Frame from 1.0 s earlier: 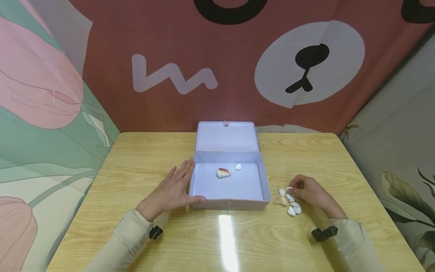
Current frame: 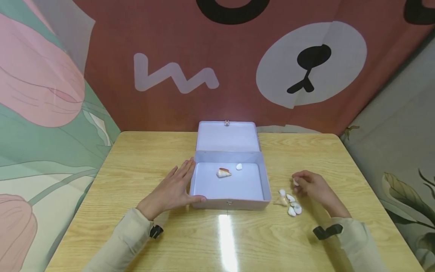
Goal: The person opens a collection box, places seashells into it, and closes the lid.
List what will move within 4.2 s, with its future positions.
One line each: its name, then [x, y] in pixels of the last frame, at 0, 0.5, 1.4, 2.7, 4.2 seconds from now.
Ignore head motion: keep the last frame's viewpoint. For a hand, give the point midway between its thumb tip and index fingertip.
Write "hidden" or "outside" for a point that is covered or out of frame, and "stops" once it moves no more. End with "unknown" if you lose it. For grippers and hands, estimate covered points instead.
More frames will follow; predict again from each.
small white seashell: [296, 182] [293, 174] [287, 164] [270, 156] [247, 179]
right hand: [296, 178] [293, 170] [289, 162] [272, 154] [257, 159]

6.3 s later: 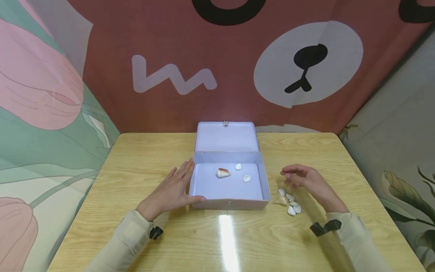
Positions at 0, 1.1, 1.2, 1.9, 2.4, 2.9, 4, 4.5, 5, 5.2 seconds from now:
small white seashell: [290, 197] [290, 197] [290, 197] [290, 197] [289, 194] [291, 190] [294, 173] [289, 167] [282, 162] [280, 160]
right hand: [286, 173] [284, 192] [284, 193] [287, 193] [290, 193] [292, 193] [295, 172] [290, 167] [283, 161] [280, 160]

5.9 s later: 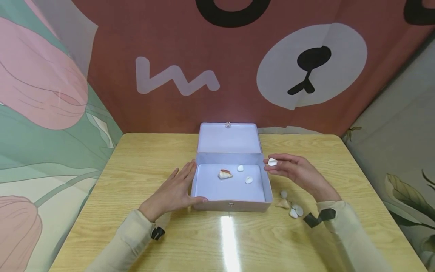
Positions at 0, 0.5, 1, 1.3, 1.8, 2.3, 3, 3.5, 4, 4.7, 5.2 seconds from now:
small white seashell: [273, 162] [263, 161] [254, 164] [250, 164] [220, 182] stops
right hand: [273, 161] [265, 160] [258, 163] [257, 162] [259, 162] [264, 161] [278, 161] [287, 164] [291, 171] [290, 178] [287, 183]

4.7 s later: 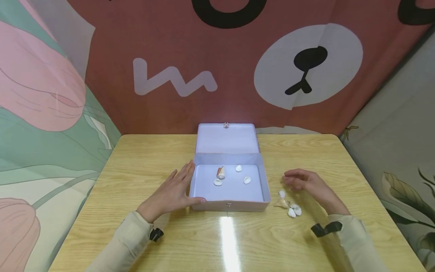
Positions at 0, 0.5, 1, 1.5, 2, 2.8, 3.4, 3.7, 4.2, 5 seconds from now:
small white seashell: [282, 193] [282, 193] [282, 193] [282, 193] [283, 191] [283, 190] [285, 183] [283, 183] [284, 173] [261, 165]
right hand: [288, 177] [285, 183] [281, 187] [281, 189] [281, 192] [282, 192] [282, 184] [283, 182] [285, 170] [261, 162]

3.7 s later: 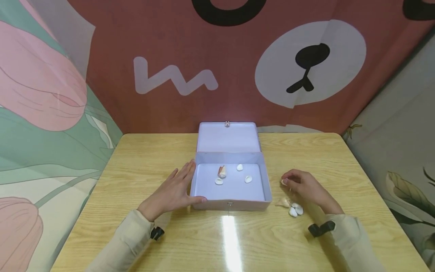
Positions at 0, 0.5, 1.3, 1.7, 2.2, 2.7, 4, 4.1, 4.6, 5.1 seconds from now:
small white seashell: [284, 182] [284, 173] [261, 165] [246, 166] [245, 193] stops
right hand: [285, 181] [286, 169] [263, 161] [249, 163] [241, 167] [249, 163] [288, 175] [290, 179] [296, 195] [292, 204]

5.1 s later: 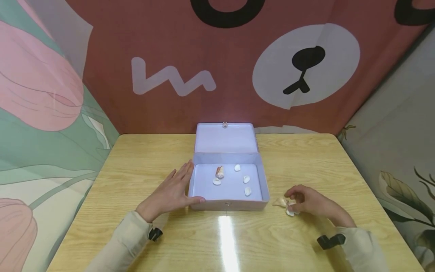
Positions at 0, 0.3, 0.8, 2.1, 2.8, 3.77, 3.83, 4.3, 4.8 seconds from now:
small white seashell: [292, 203] [293, 203] [292, 201] [282, 169] [261, 163] [247, 162] [247, 162] [252, 190] [252, 190]
right hand: [289, 203] [290, 206] [291, 201] [282, 165] [262, 160] [250, 159] [250, 159] [253, 158] [262, 156]

